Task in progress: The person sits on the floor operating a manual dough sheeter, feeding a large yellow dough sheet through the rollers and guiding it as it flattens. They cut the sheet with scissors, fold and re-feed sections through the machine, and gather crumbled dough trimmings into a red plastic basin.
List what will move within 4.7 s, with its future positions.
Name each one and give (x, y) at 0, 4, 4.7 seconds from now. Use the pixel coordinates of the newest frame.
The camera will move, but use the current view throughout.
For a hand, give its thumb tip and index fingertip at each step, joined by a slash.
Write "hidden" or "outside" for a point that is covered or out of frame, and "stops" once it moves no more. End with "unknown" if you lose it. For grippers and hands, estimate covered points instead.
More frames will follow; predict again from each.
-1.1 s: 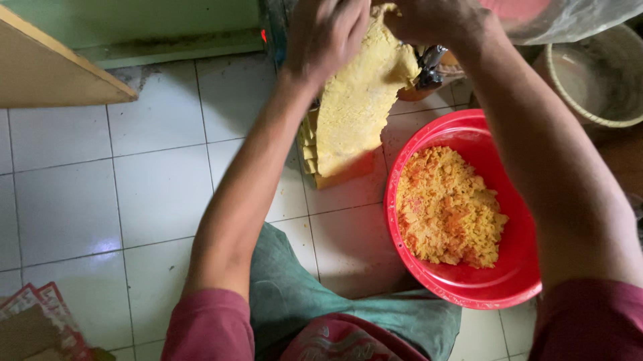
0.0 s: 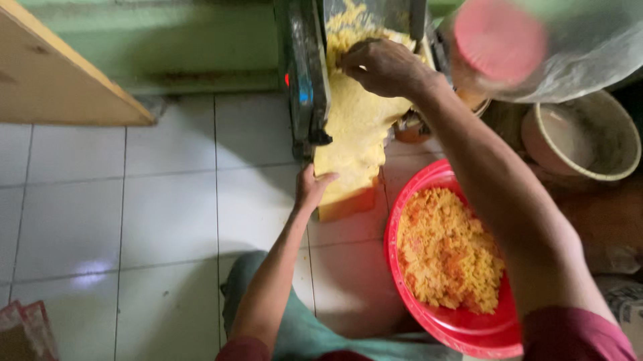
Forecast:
yellow dough sheet: (357, 120) (350, 153) (352, 169)
left hand: (337, 171)/(327, 166) (358, 37)/(352, 30) (294, 204)/(296, 198)
right hand: (348, 66)/(344, 60) (403, 48)/(399, 41) (372, 213)/(378, 208)

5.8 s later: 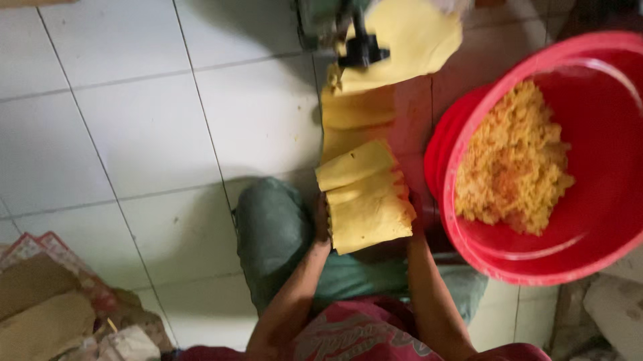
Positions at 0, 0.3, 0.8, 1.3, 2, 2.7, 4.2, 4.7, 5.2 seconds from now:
yellow dough sheet: (364, 186) (361, 185) (367, 169) (362, 165) (363, 153) (373, 174) hidden hidden hidden
left hand: (317, 194)/(334, 189) (312, 217)/(337, 210) (311, 140)/(338, 136) (350, 227)/(336, 214) (348, 171)/(324, 158) (366, 193)/(361, 177) unknown
right hand: (401, 190)/(400, 178) (418, 215)/(408, 203) (425, 146)/(403, 139) (396, 218)/(402, 207) (372, 174)/(382, 165) (402, 192)/(404, 179) unknown

